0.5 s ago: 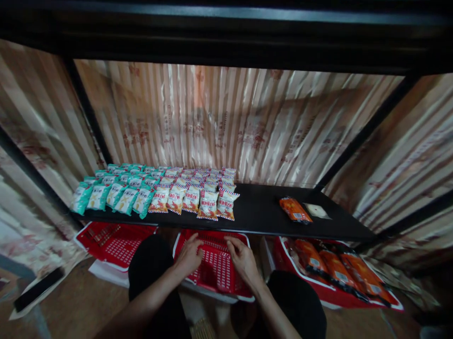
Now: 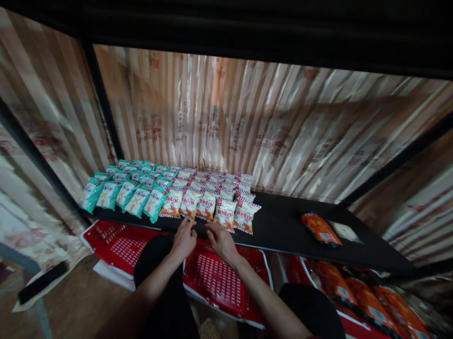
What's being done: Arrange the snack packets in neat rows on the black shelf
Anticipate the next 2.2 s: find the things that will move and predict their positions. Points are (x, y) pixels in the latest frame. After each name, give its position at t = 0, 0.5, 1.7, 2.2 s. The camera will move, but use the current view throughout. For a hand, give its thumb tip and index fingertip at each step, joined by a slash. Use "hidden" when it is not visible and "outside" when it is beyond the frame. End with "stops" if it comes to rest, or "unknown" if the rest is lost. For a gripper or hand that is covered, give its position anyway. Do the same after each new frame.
left hand: (192, 232)/(196, 224) (184, 220)/(186, 207) (197, 217)/(198, 204) (202, 230)/(209, 219)
right hand: (209, 232)/(203, 226) (192, 213)/(188, 200) (206, 217)/(203, 201) (229, 231)/(223, 219)

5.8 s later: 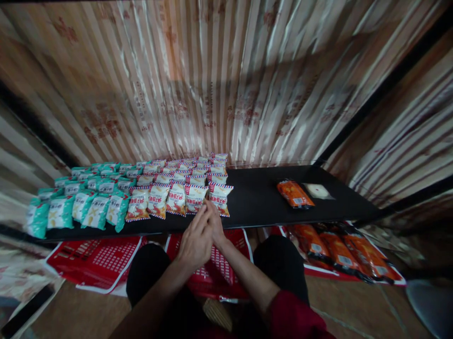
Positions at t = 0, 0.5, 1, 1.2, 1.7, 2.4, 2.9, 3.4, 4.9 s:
left hand: (209, 239)/(216, 226) (196, 219)/(208, 208) (202, 216)/(206, 203) (202, 216)/(205, 202) (204, 216)/(208, 203) (212, 214)/(217, 203) (212, 215)/(216, 203) (212, 215)/(215, 205) (215, 214)/(219, 202)
right hand: (207, 215)/(204, 201) (230, 212)/(234, 201) (220, 207)/(225, 197) (218, 208)/(223, 197) (220, 205)/(225, 194) (226, 186)/(224, 180) (229, 183)/(227, 178) (231, 161)/(224, 161) (223, 161)/(220, 159)

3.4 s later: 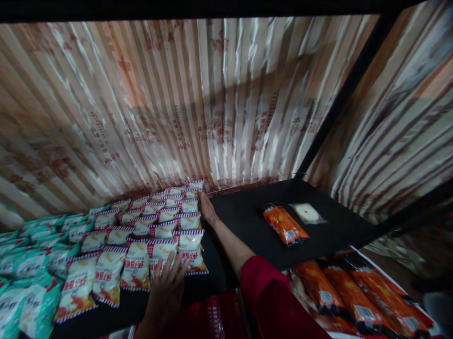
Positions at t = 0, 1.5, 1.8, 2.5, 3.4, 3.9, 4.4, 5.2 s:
left hand: (185, 280)/(188, 262) (187, 278)/(191, 259) (187, 278)/(190, 261) (180, 189)/(182, 186) (179, 194)/(180, 196) (177, 194)/(178, 194) (183, 235)/(186, 220) (167, 286)/(161, 264)
right hand: (203, 193)/(197, 192) (197, 190)/(195, 188) (197, 186)/(195, 186) (196, 190)/(196, 186) (195, 190)/(193, 190) (197, 189)/(196, 187) (211, 213)/(208, 206) (206, 244)/(205, 232)

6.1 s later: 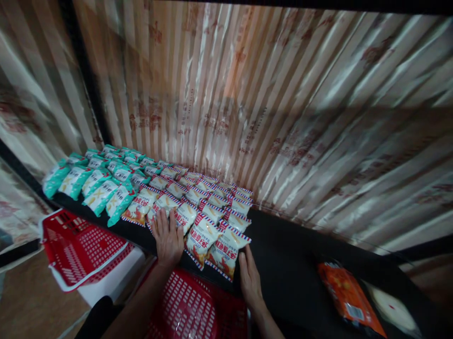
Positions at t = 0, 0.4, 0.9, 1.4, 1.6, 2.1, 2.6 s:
orange snack packet: (350, 297) (350, 297) (350, 297) (350, 297) (350, 297) (339, 299) (348, 328)
left hand: (180, 225)/(173, 210) (185, 230)/(182, 213) (228, 292)/(238, 277) (243, 320)/(261, 312) outside outside outside
right hand: (241, 253)/(244, 243) (239, 255)/(240, 244) (238, 256)/(240, 242) (268, 274)/(272, 252) (339, 297)/(343, 275) (357, 326)/(357, 302) outside/(370, 324)

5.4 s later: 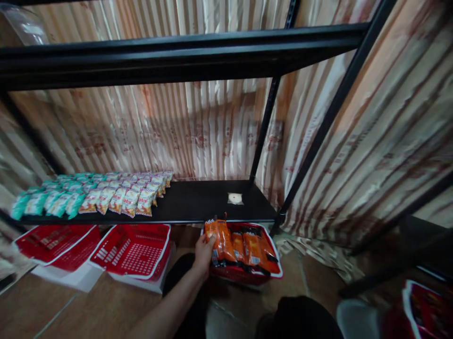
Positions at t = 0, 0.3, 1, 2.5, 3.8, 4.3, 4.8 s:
orange snack packet: (218, 239) (207, 230) (213, 221) (204, 219) (206, 193) (198, 188) (190, 181)
left hand: (219, 233)/(216, 235) (205, 227)/(204, 229) (209, 216)/(209, 218) (196, 204)/(197, 206) unknown

